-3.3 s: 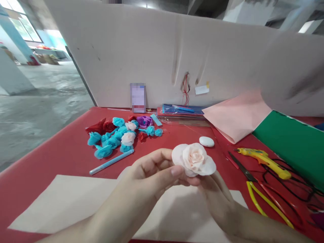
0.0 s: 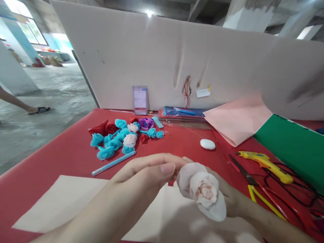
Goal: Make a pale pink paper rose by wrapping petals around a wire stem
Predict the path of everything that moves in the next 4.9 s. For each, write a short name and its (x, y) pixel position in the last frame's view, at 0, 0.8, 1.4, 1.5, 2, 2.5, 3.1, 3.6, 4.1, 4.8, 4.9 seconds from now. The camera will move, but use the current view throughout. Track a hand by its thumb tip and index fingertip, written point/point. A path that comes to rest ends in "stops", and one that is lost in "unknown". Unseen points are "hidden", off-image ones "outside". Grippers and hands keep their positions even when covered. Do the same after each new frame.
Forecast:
pale pink paper rose on wire stem: (204, 190) (210, 161) (225, 160) (225, 150) (193, 173) (196, 205) (179, 173) (191, 169) (189, 174) (174, 157) (166, 164)
right hand: (197, 180)/(189, 196) (208, 166)/(189, 179) (236, 162)/(214, 178) (227, 155)/(213, 176) (203, 182)/(202, 208) (192, 212)/(192, 223) (185, 180)/(175, 183) (190, 176)/(186, 196) (184, 181)/(190, 208) (173, 167)/(173, 184) (166, 174)/(167, 190)

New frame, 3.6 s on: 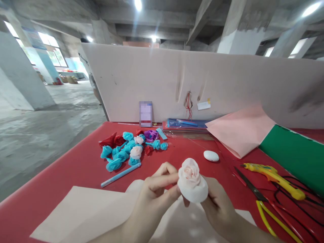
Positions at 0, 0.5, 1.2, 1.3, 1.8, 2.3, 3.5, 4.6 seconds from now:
pale pink paper rose on wire stem: (191, 179) (190, 184) (177, 169) (170, 175) (164, 187) stops
left hand: (189, 182)/(197, 202) (190, 189)/(190, 206) (136, 181)/(141, 183) (132, 184)/(140, 179) (134, 188)/(137, 179) (137, 186)/(137, 183) (137, 185)/(138, 191) (134, 175)/(134, 171)
right hand: (190, 186)/(187, 205) (185, 190)/(191, 216) (176, 178)/(177, 195) (170, 184)/(171, 201) (164, 195)/(164, 212) (165, 195)/(164, 212) stops

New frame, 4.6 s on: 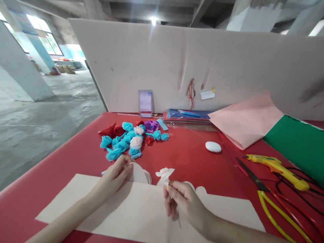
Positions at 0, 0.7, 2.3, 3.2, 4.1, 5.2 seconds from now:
pale pink paper rose on wire stem: (166, 176) (165, 176) (160, 187) (153, 192) (149, 185) (145, 183)
large pale pink paper petal: (136, 173) (133, 170) outside (130, 232) (129, 227) (129, 222)
large pale pink paper petal: hidden hidden (155, 223) (162, 192) stops
left hand: (134, 165)/(135, 161) (128, 159)/(131, 153) outside (127, 224)/(145, 226) (122, 213)/(139, 211) (126, 211)/(141, 205)
right hand: (166, 183)/(165, 200) (166, 184)/(165, 201) (160, 195)/(151, 214) (158, 202)/(157, 216) (155, 194)/(152, 205) (154, 189)/(155, 201)

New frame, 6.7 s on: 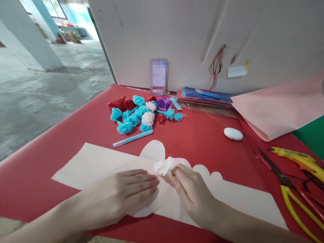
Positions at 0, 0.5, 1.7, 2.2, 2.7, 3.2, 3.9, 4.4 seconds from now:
pale pink paper rose on wire stem: (163, 167) (163, 167) (164, 171) (176, 161) (187, 142) (186, 142) (185, 108) (168, 119)
large pale pink paper petal: (144, 201) (146, 203) (148, 201) (139, 197) (121, 192) (126, 188) hidden hidden
large pale pink paper petal: (177, 171) (177, 171) (177, 170) (174, 180) (176, 177) (177, 177) (160, 142) (156, 152)
left hand: (140, 196)/(159, 191) (137, 198)/(157, 191) (144, 207)/(161, 199) (131, 198)/(153, 190) (136, 182)/(141, 175) (145, 172)/(153, 161) (140, 180)/(155, 175) (138, 181)/(153, 177)
right hand: (173, 175)/(171, 187) (172, 178)/(175, 189) (174, 184)/(174, 194) (182, 170)/(179, 183) (192, 150)/(187, 159) (189, 149)/(187, 160) (188, 117)/(199, 126) (171, 125)/(174, 128)

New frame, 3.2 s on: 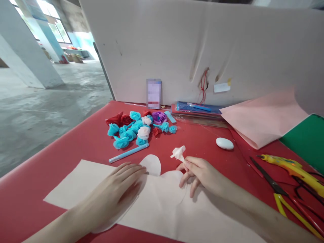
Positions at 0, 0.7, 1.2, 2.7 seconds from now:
pale pink paper rose on wire stem: (179, 154) (174, 124) (161, 133) (194, 167)
large pale pink paper petal: (171, 190) (152, 156) (150, 166) (149, 172)
long pale pink paper sheet: (151, 205) (157, 209) (156, 209) (157, 203)
left hand: (140, 186)/(148, 174) (135, 194)/(149, 189) (132, 196)/(147, 191) (138, 189)/(148, 184)
right hand: (182, 161)/(180, 172) (178, 132)/(185, 140) (165, 139)/(167, 142) (200, 174)/(198, 192)

